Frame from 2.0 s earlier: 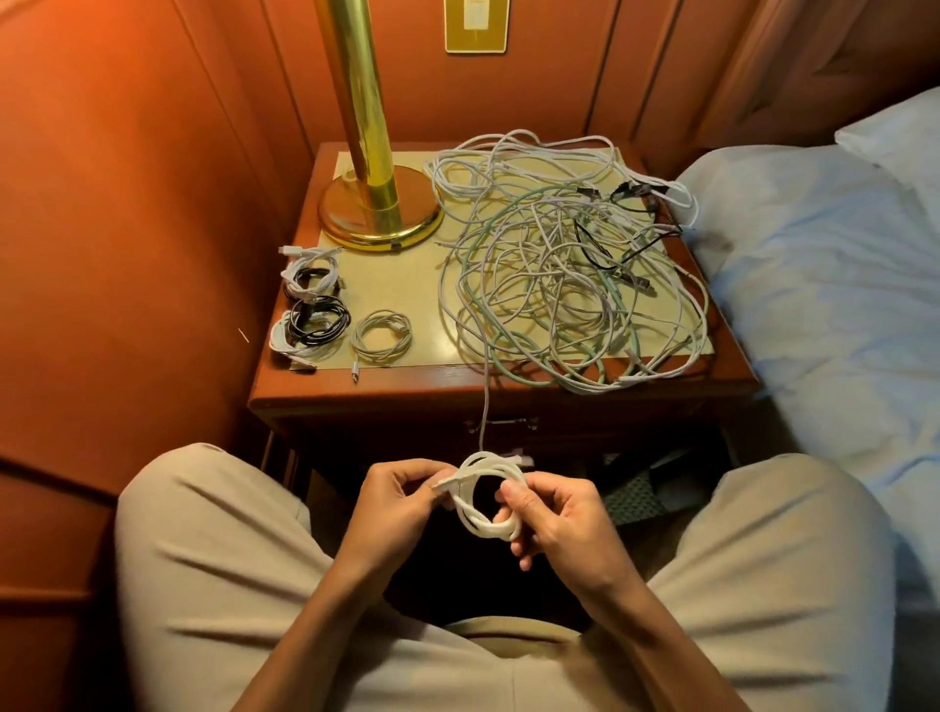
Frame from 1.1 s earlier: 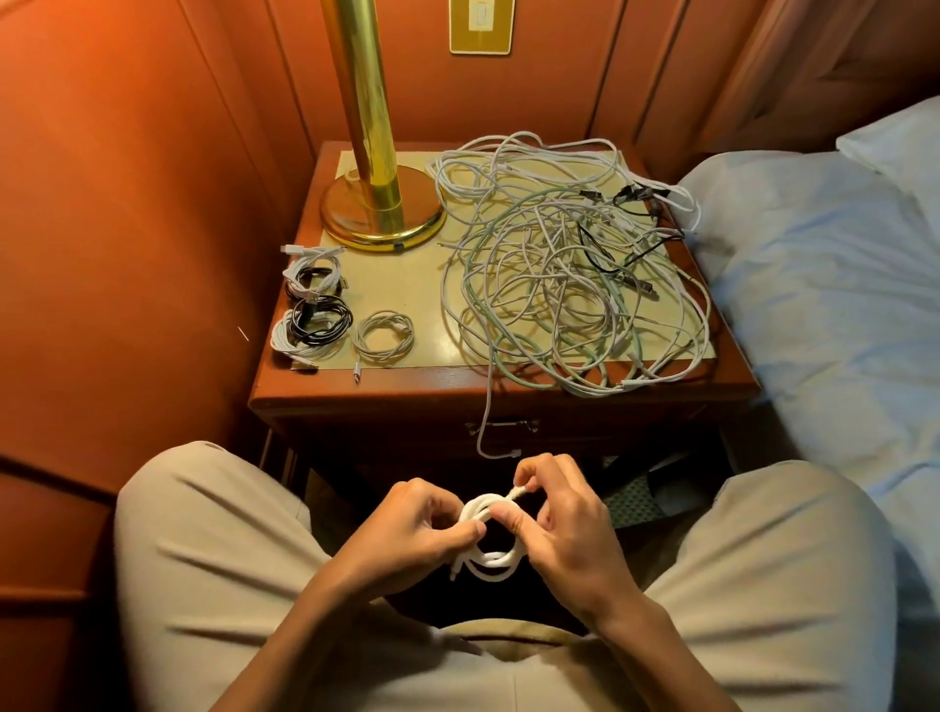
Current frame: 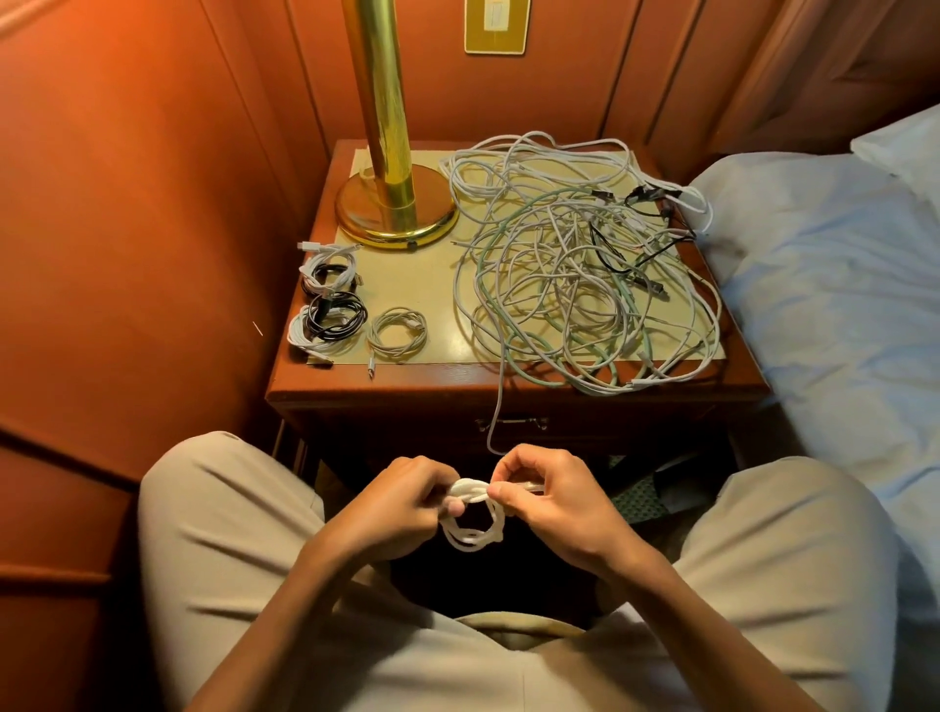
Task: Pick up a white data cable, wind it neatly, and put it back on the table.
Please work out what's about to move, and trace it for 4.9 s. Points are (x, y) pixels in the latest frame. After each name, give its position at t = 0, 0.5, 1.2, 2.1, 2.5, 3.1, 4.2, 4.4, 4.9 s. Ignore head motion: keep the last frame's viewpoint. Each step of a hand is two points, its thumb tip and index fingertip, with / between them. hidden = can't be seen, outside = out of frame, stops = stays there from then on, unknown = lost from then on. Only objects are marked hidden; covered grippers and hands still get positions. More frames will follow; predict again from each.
white data cable: (473, 514) (455, 448) (394, 315) stops
white data cable: (502, 373) (502, 373) (502, 373) (502, 373) (502, 373) (482, 305) (556, 316) (593, 327) (699, 300)
left hand: (468, 504)/(458, 521) (445, 425)/(465, 427) (370, 317)/(374, 312) (492, 263)/(492, 264) (532, 293)/(527, 274) (495, 288)/(490, 247) (561, 307)/(579, 315) (564, 325)/(591, 334) (672, 229)/(688, 268)
right hand: (486, 486)/(488, 490) (486, 427)/(473, 426) (400, 283)/(399, 291) (571, 221)/(560, 210) (607, 263)/(620, 242) (533, 288)/(522, 307) (609, 280)/(575, 291) (719, 232)/(696, 236) (721, 269)/(695, 290)

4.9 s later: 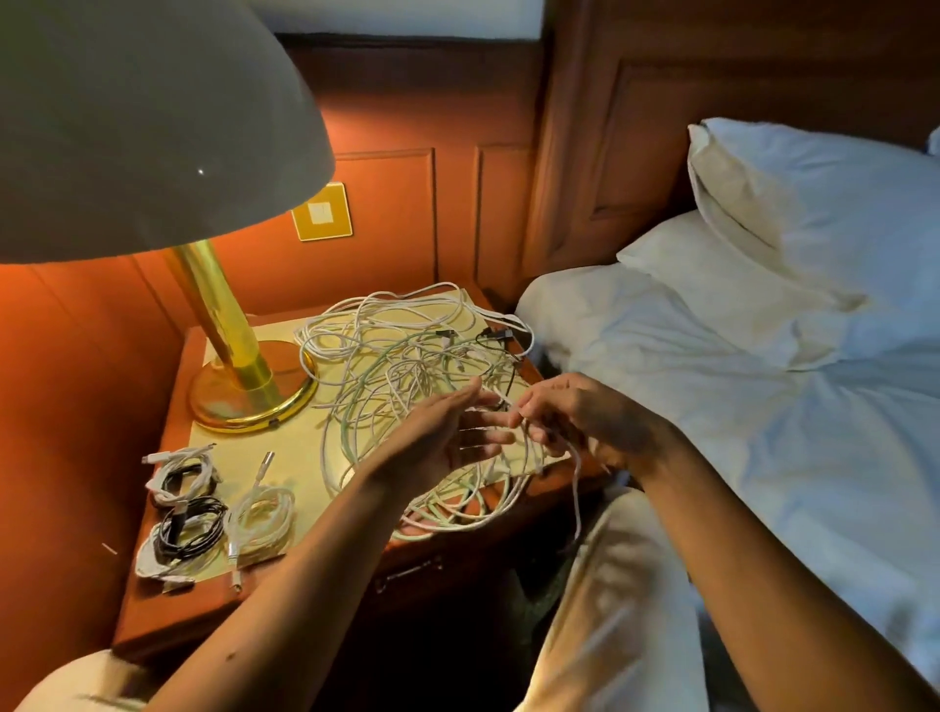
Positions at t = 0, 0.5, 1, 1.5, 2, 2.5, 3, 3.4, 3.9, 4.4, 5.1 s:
white data cable: (529, 420) (466, 436) (482, 459) (455, 525) (381, 542) (339, 576) (370, 564) (302, 589) (365, 574) (358, 594) (299, 578)
left hand: (481, 381)/(504, 405) (479, 426)/(486, 433) (482, 484)/(482, 487) (439, 480)/(475, 521) (371, 549)/(391, 543) (317, 575)/(326, 575) (375, 596)/(393, 600) (276, 514)/(296, 501) (368, 577)/(396, 576) (355, 586)/(375, 594) (302, 517)/(309, 536)
right hand: (521, 409)/(508, 430) (522, 426)/(506, 441) (481, 424)/(476, 449) (466, 521)/(469, 538) (391, 533)/(391, 555) (379, 564)/(372, 588) (382, 488)/(374, 524) (369, 640)/(365, 655) (392, 513)/(380, 539) (372, 505)/(366, 530) (362, 623)/(368, 633)

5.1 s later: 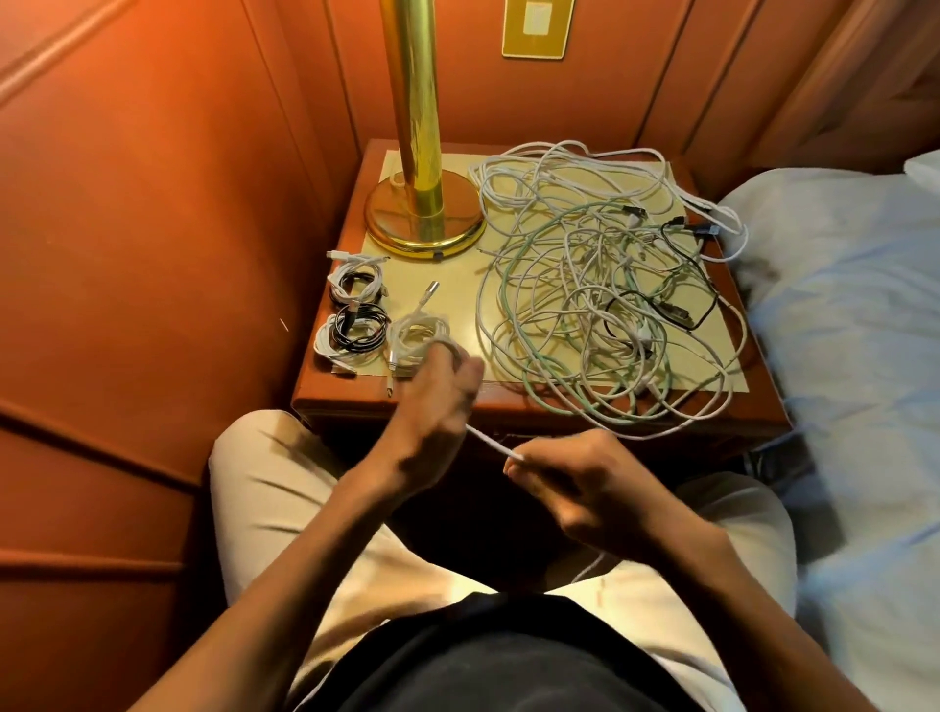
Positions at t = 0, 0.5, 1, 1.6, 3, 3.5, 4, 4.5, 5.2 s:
white data cable: (463, 404) (531, 419) (462, 322) (555, 411) (497, 420) (523, 425) (535, 446) (521, 430) (521, 413)
left hand: (474, 350)/(473, 370) (528, 396)/(526, 452) (470, 299)/(490, 316) (547, 400)/(535, 431) (488, 379)/(494, 420) (502, 396)/(501, 426) (525, 413)/(533, 434) (502, 405)/(492, 416) (505, 380)/(512, 416)
right hand: (511, 465)/(509, 475) (555, 385)/(538, 382) (495, 462)/(470, 427) (553, 388)/(545, 383) (531, 390)/(505, 401) (539, 396)/(515, 394) (530, 442)/(494, 408) (523, 434)/(524, 455) (563, 427)/(567, 433)

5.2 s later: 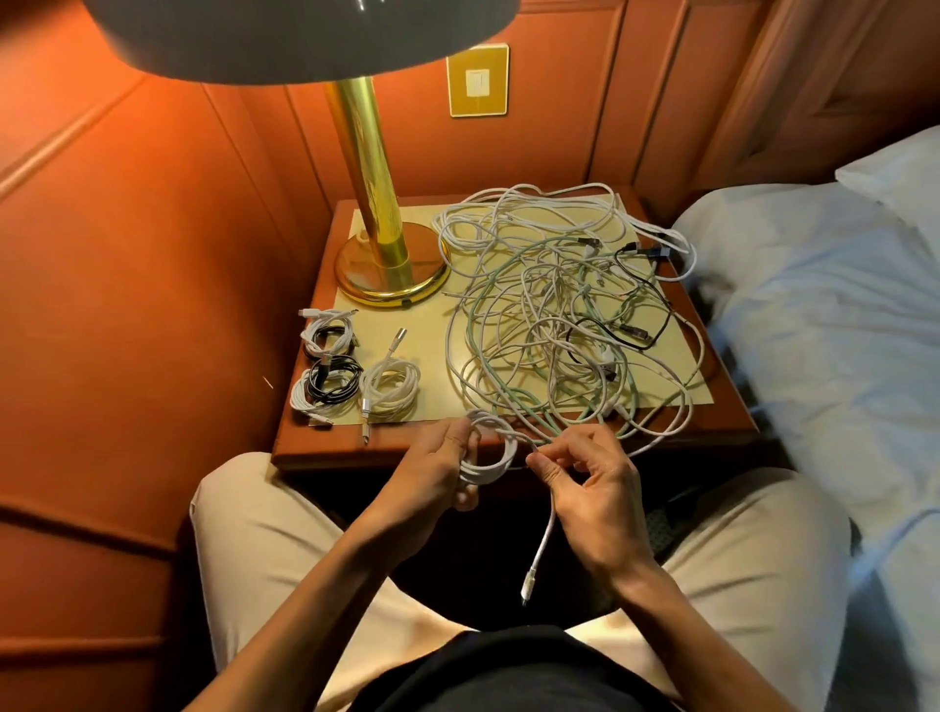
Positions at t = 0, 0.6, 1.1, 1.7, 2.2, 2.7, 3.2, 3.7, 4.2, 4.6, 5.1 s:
white data cable: (488, 448) (522, 460) (510, 464) (488, 454) (480, 442) (490, 436) (500, 443) (513, 434) (520, 438) (509, 449) (512, 457)
left hand: (470, 418)/(478, 452) (507, 437)/(498, 455) (491, 438)/(493, 467) (477, 448)/(469, 468) (458, 422)/(456, 451) (466, 419)/(500, 435) (496, 426)/(495, 439) (504, 419)/(496, 397) (496, 423)/(500, 420) (512, 438)/(511, 457) (500, 448)/(504, 465)
right hand: (530, 457)/(533, 463) (541, 465)/(533, 449) (530, 463)/(526, 453) (494, 460)/(487, 473) (508, 445)/(518, 467) (508, 456)/(491, 449) (515, 461)/(502, 460) (511, 462)/(498, 448) (513, 465)/(502, 422) (514, 478)/(510, 437) (521, 465)/(506, 454)

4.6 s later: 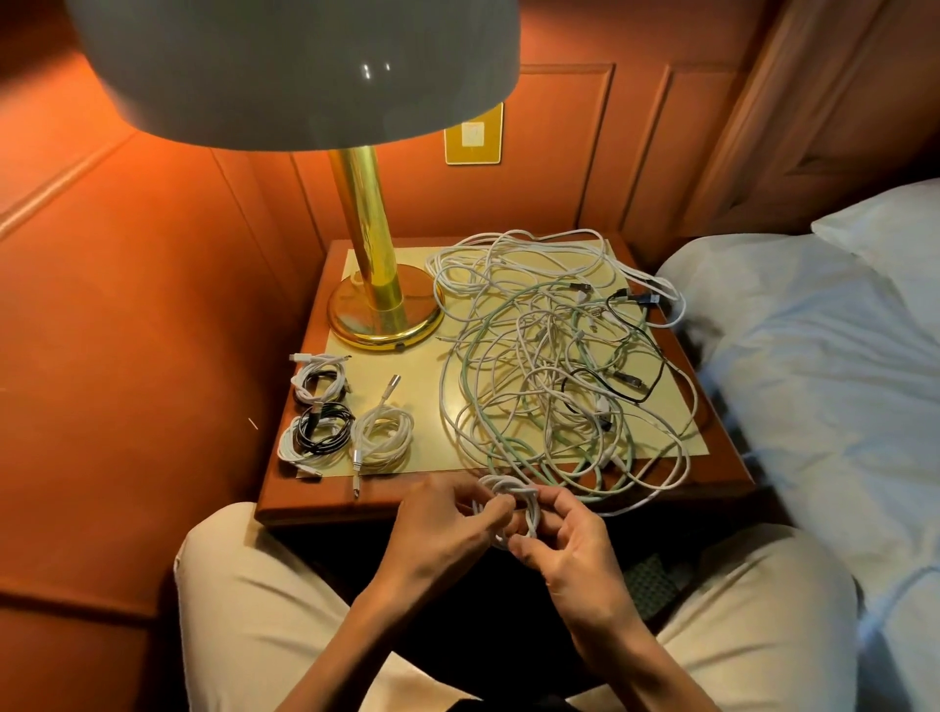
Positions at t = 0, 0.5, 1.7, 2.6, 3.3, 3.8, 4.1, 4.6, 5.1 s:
white data cable: (507, 508) (509, 516) (377, 343) (393, 376) stops
white data cable: hidden hidden hidden hidden hidden (591, 409) (602, 376) (589, 438) (506, 490)
left hand: (510, 498)/(509, 516) (497, 507)/(502, 525) (307, 484)/(259, 459) (304, 450)/(258, 424) (513, 418)/(516, 386) (561, 391)/(574, 389) (568, 371)/(569, 372) (502, 415)/(514, 416) (472, 511)/(514, 505)
right hand: (512, 540)/(507, 494) (519, 523)/(503, 510) (397, 341)/(399, 344) (415, 357)/(428, 366) (590, 412)/(592, 389) (614, 429)/(614, 398) (637, 378)/(635, 381) (725, 463)/(728, 495) (540, 406)/(521, 439)

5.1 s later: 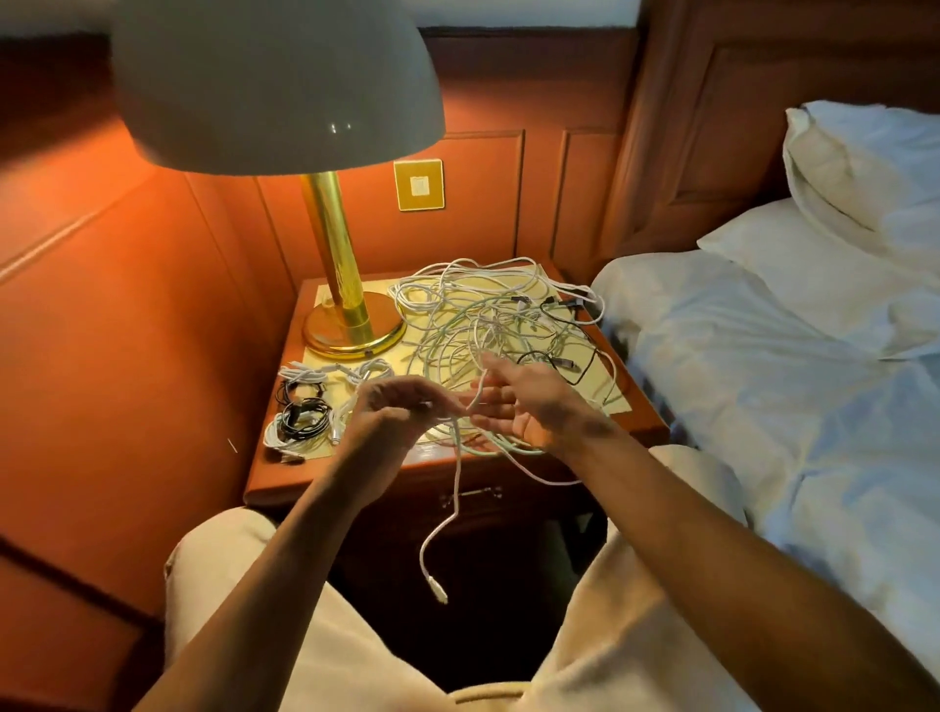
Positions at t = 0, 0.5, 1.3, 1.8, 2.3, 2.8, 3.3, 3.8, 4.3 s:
white data cable: (458, 418) (447, 377) (385, 438) (504, 449) (445, 458) (443, 509) (422, 546) (458, 513) (410, 514)
left hand: (432, 429)/(461, 410) (441, 317)/(470, 336) (378, 336)/(398, 338) (495, 488)/(510, 492) (436, 469)/(453, 480) (443, 496)/(451, 498) (407, 514)/(423, 506) (459, 524)/(487, 534) (334, 460)/(377, 476)
right hand: (480, 357)/(470, 391) (458, 412)/(443, 394) (520, 516)/(515, 498) (503, 323)/(480, 338) (462, 462)/(441, 461) (446, 521)/(432, 537) (455, 549)/(441, 564) (476, 474)/(465, 497) (433, 554)/(427, 577)

